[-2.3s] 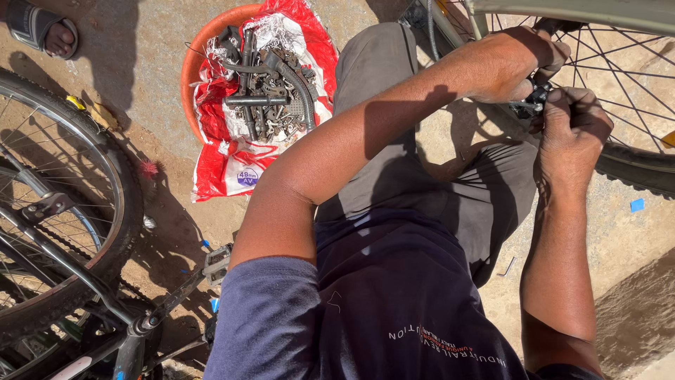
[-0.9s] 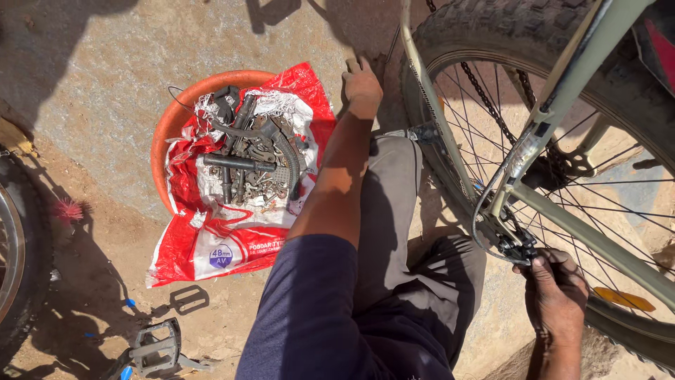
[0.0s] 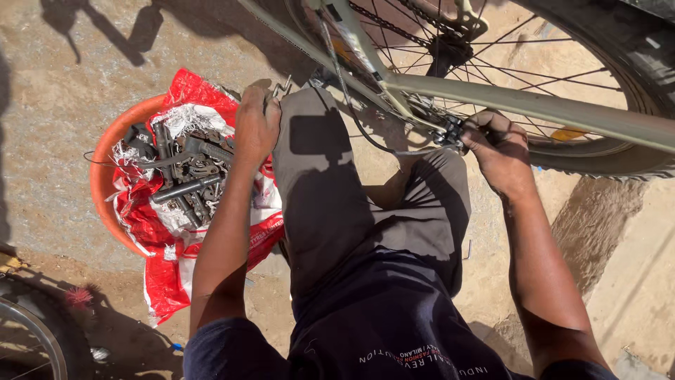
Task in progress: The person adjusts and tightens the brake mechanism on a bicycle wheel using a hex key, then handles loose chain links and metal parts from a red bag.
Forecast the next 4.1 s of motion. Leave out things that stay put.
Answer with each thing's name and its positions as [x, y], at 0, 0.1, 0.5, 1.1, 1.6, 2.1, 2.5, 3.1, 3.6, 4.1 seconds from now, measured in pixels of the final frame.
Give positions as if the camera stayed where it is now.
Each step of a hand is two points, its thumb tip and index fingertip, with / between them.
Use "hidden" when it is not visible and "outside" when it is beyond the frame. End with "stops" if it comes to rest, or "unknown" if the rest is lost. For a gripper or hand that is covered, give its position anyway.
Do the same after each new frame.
Z-shaped hex key: [283, 88] [282, 110] [299, 158] [417, 220] [522, 176] [516, 173] [576, 214] [502, 165] hidden hidden
left hand: [273, 101]/[270, 98] [280, 130]/[276, 122] [295, 174]/[293, 166] [399, 243]/[398, 235] [496, 182]/[514, 158] [478, 154]/[479, 134] [480, 154]/[478, 137] [478, 158]/[479, 140] [468, 162]/[478, 142] [459, 160]/[474, 140]
right hand: [465, 137]/[469, 131] [470, 133]/[473, 136] [482, 155]/[485, 147] [490, 236]/[493, 211] [517, 187]/[513, 179] [511, 179]/[502, 171] [576, 243]/[571, 218] [494, 173]/[495, 170] [485, 178]/[484, 174] [493, 176]/[495, 166]

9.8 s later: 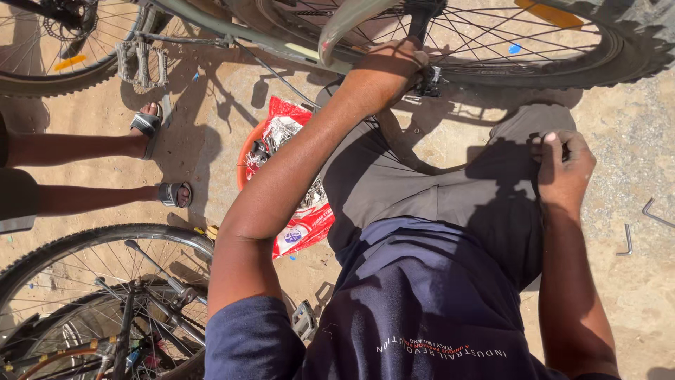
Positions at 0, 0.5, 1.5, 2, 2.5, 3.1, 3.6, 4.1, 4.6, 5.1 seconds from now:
left hand: [411, 75]/[416, 67] [404, 75]/[410, 67] [422, 77]/[430, 70] [415, 74]/[419, 66] [405, 88]/[413, 56] [409, 85]/[415, 59] stops
right hand: [550, 133]/[544, 136] [599, 152]/[592, 154] [588, 143]/[583, 146] [458, 91]/[461, 81] [430, 79]/[443, 67] [434, 74]/[437, 73] [439, 69]/[445, 74] [437, 75]/[439, 74] [439, 71]/[447, 72] [434, 75]/[440, 73]

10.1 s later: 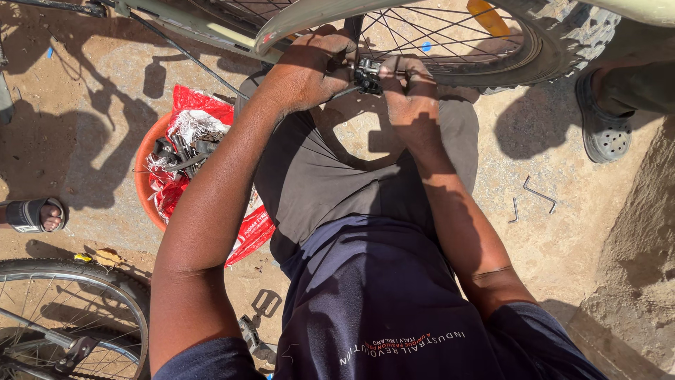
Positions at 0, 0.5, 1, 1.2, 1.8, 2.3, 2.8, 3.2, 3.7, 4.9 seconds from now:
straight black metal tube: hidden [186, 190] [186, 190] [186, 190] [186, 190] [186, 190] [190, 191] [179, 204] [159, 214] [159, 214]
small brake bolt: hidden [351, 129] [336, 162] [334, 167] [324, 175] [330, 180] [329, 182] [330, 183] [331, 184] [335, 177]
left hand: [343, 83]/[346, 45] [319, 152]/[317, 133] [329, 167]/[332, 164] [332, 171]/[328, 165] [318, 180]/[310, 173] [260, 181]/[254, 182] [252, 183]/[238, 177] [240, 205]/[231, 209] [261, 190]/[245, 171] [241, 189]/[243, 175]
right hand: [382, 72]/[384, 72] [358, 135]/[358, 120] [335, 165]/[339, 156] [333, 166]/[335, 169] [327, 177]/[326, 170] [330, 173]/[333, 166] [328, 176]/[331, 171] [329, 178]/[332, 173] [329, 178]/[333, 173] [334, 172]/[338, 168]

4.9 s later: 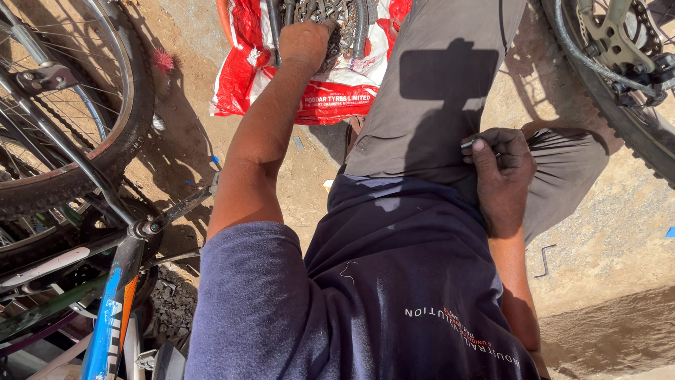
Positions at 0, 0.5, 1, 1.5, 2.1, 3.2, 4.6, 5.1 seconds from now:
small brake bolt: [468, 144] [468, 144] [467, 144] [429, 116] [394, 85] [441, 125] [447, 125] [448, 127]
small silver metal part: hidden hidden hidden hidden [320, 40] hidden [305, 52] [323, 49]
left hand: [313, 40]/[325, 25] [319, 31]/[328, 21] [324, 47]/[332, 32] [323, 46]/[327, 38] [318, 45]/[318, 48] [304, 22]/[310, 9] [310, 48]/[303, 48] [312, 44]/[323, 53]
right hand: [475, 139]/[480, 138] [476, 140]/[481, 138] [475, 138]/[480, 137] [438, 112]/[446, 108] [400, 92]/[404, 75] [450, 125]/[448, 119] [455, 123]/[453, 120] [456, 124]/[456, 122]

